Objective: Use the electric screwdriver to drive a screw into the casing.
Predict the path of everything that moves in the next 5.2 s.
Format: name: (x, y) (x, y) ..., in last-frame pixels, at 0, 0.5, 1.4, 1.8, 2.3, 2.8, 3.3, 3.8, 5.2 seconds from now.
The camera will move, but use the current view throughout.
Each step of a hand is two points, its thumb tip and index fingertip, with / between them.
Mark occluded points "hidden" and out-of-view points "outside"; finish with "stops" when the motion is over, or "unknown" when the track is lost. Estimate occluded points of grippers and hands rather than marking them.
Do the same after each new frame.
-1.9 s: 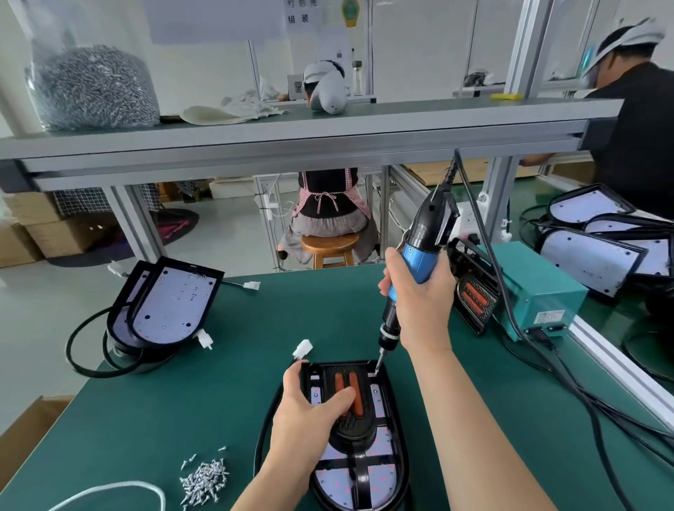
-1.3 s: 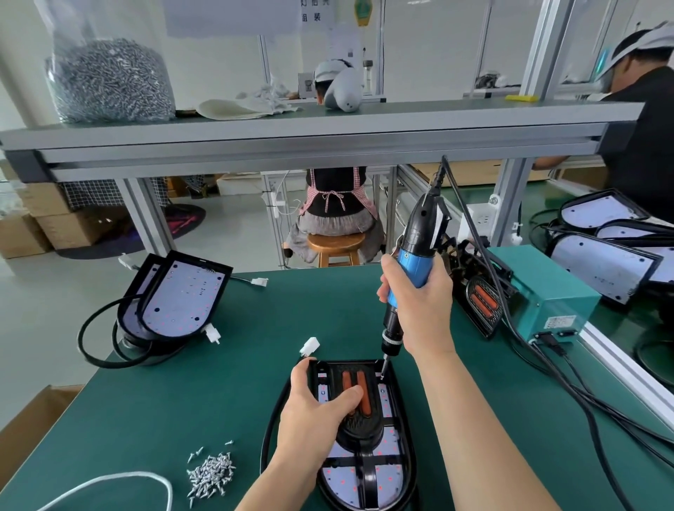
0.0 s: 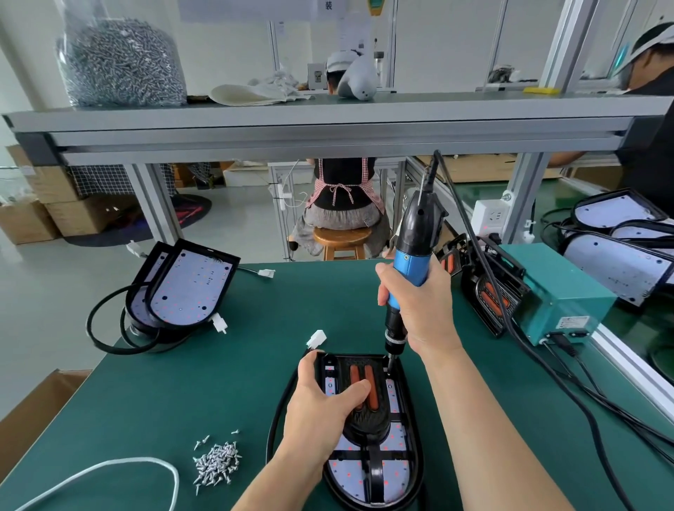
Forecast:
blue and black electric screwdriver: (412, 267) (486, 254) (520, 391) (518, 391) (518, 390) (529, 375) (537, 380) (517, 383) (458, 324)
left hand: (369, 383)/(329, 346) (368, 383)/(327, 346) (336, 355)/(304, 359) (231, 428)/(231, 424) (297, 426)/(295, 424) (378, 483)/(376, 467) (387, 477)/(386, 464) (376, 467)/(388, 437) (381, 410)/(350, 406)
right hand: (379, 265)/(389, 265) (447, 239)/(454, 233) (526, 351)/(512, 358) (526, 351)/(510, 355) (523, 343)/(516, 356) (526, 322)/(526, 333) (529, 326)/(539, 336) (507, 335)/(519, 349) (416, 310)/(430, 310)

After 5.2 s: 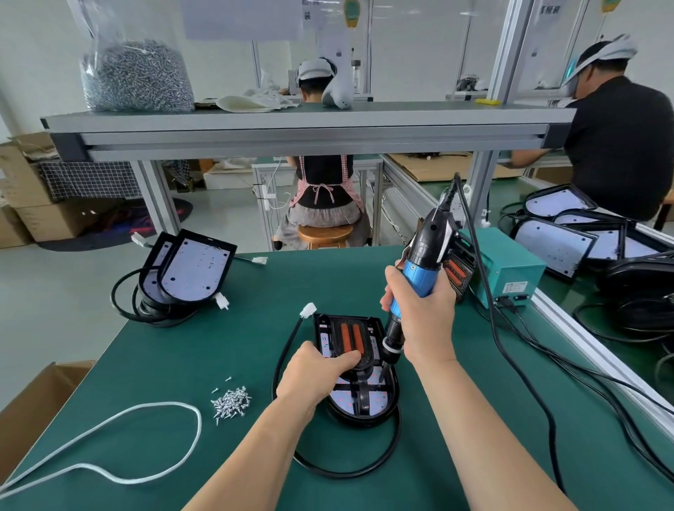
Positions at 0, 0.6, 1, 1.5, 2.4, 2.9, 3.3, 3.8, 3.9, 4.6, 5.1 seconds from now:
blue and black electric screwdriver: (419, 278) (420, 279) (421, 280) (408, 283) (462, 320) (463, 334) (462, 332) (459, 329) (459, 329) (464, 331) (449, 320)
left hand: (363, 350)/(339, 357) (362, 351)/(337, 358) (362, 350)/(340, 358) (359, 350)/(333, 356) (358, 350)/(333, 356) (361, 350)/(335, 355) (361, 352)/(333, 359) (262, 337)/(265, 354) (225, 357)/(233, 357) (221, 370)/(223, 372) (332, 393)/(324, 369)
right hand: (388, 269)/(399, 270) (389, 274)/(398, 270) (389, 274)/(397, 273) (376, 280)/(390, 282) (457, 288)/(455, 296) (468, 304)/(449, 309) (468, 304)/(447, 308) (467, 301)/(447, 305) (466, 302)/(447, 306) (471, 303)/(450, 308) (452, 281)/(447, 293)

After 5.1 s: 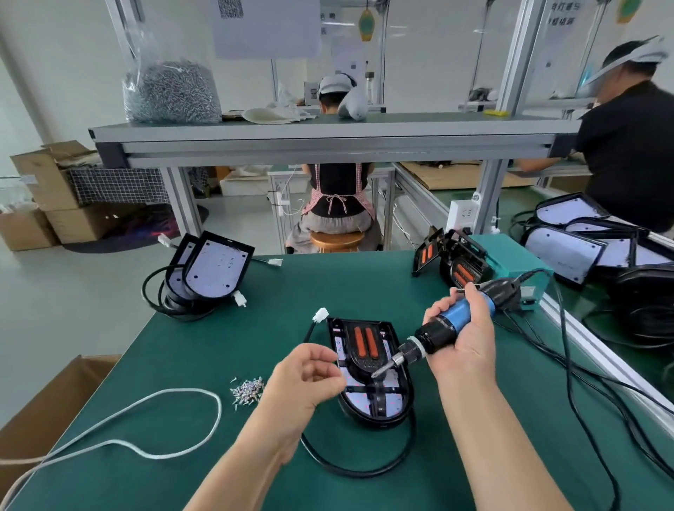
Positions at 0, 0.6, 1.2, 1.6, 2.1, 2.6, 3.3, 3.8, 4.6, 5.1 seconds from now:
blue and black electric screwdriver: (455, 318) (453, 313) (455, 317) (449, 319) (450, 316) (446, 321) (450, 303) (415, 285) (387, 280) (380, 282)
left hand: (343, 383)/(337, 361) (367, 392)/(356, 366) (359, 390)/(357, 368) (355, 388)/(349, 366) (359, 388)/(353, 366) (354, 391)/(348, 371) (333, 352)/(330, 338) (356, 342)/(337, 361) (356, 341)/(328, 358) (353, 344)/(328, 361)
right hand: (458, 281)/(453, 292) (454, 277)/(454, 283) (456, 280)/(458, 290) (450, 282)/(453, 291) (450, 281)/(452, 290) (445, 285)/(449, 294) (449, 270)/(453, 278) (393, 266)/(400, 273) (362, 267)/(368, 270) (352, 275)/(361, 280)

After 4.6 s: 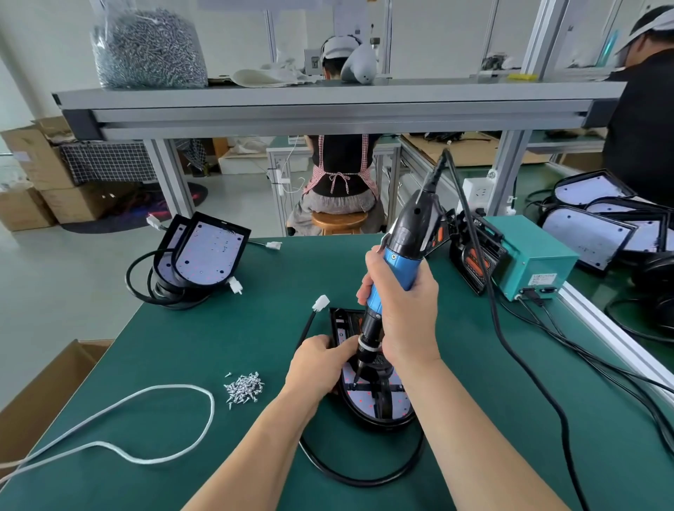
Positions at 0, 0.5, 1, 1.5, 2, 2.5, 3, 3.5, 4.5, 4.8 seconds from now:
blue and black electric screwdriver: (398, 270) (390, 273) (387, 277) (402, 277) (473, 297) (485, 332) stops
left hand: (361, 336)/(330, 352) (357, 339)/(330, 356) (352, 334)/(327, 356) (360, 335)/(331, 353) (358, 335)/(340, 354) (341, 324)/(322, 336) (231, 372)/(228, 369) (234, 365)/(226, 364) (232, 371)/(232, 372) (224, 360)/(233, 355)
right hand: (369, 255)/(376, 258) (358, 264)/(368, 270) (354, 275)/(359, 270) (368, 270)/(376, 267) (472, 258)/(464, 272) (491, 303)/(476, 306) stops

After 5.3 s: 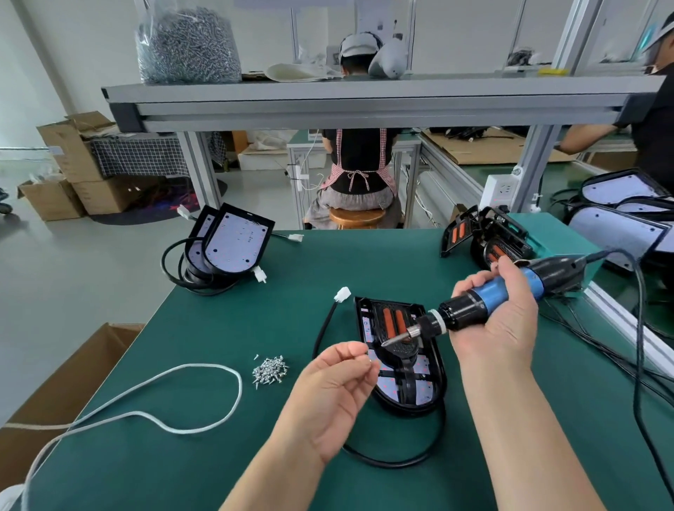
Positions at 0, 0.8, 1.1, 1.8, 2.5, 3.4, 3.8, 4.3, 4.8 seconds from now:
blue and black electric screwdriver: (493, 294) (486, 291) (483, 291) (489, 268) (425, 217) (401, 215) (383, 219) (405, 205) (502, 262)
small silver screw: (374, 359) (375, 355) (377, 352) (384, 326) (369, 307) (366, 310) hidden hidden hidden
left hand: (373, 365)/(368, 350) (376, 361)/(371, 343) (377, 362)/(375, 346) (349, 330)/(350, 318) (398, 332)/(369, 319) (399, 329)/(367, 317) (397, 329)/(367, 322) (397, 332)/(369, 323) (396, 335)/(375, 326)
right hand: (489, 254)/(495, 266) (479, 253)/(488, 263) (477, 255)/(485, 263) (478, 238)/(488, 247) (400, 206)/(413, 211) (374, 214)/(386, 215) (356, 223)/(368, 220) (371, 200)/(386, 200) (478, 249)/(485, 255)

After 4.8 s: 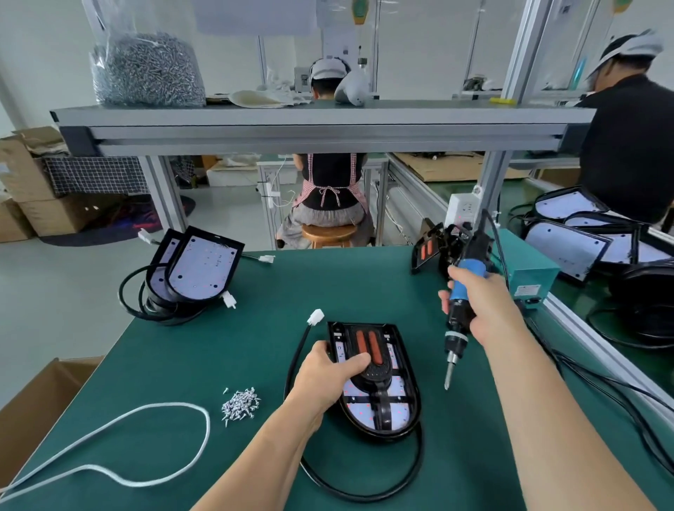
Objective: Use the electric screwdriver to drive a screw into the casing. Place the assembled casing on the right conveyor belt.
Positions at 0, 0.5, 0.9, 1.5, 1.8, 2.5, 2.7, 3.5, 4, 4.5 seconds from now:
blue and black electric screwdriver: (468, 280) (486, 337) (489, 346) stops
black casing with orange strips and cable: (374, 376) (373, 376) (373, 377) (371, 377) (359, 375) (375, 349) (379, 349) (552, 265) outside hidden
left hand: (371, 358)/(350, 348) (369, 357)/(349, 348) (349, 339)/(326, 347) (287, 371)/(288, 374) (317, 334)/(340, 354) (340, 315)/(373, 326) (329, 317)/(367, 333) (332, 341)/(351, 352) (348, 343)/(354, 356) unknown
right hand: (445, 267)/(452, 273) (462, 337)/(482, 335) (476, 353)/(491, 335) (402, 378)/(403, 375) (390, 364)/(389, 371) (384, 355)/(365, 341) (378, 368)/(370, 341) (533, 299)/(545, 267) outside unknown

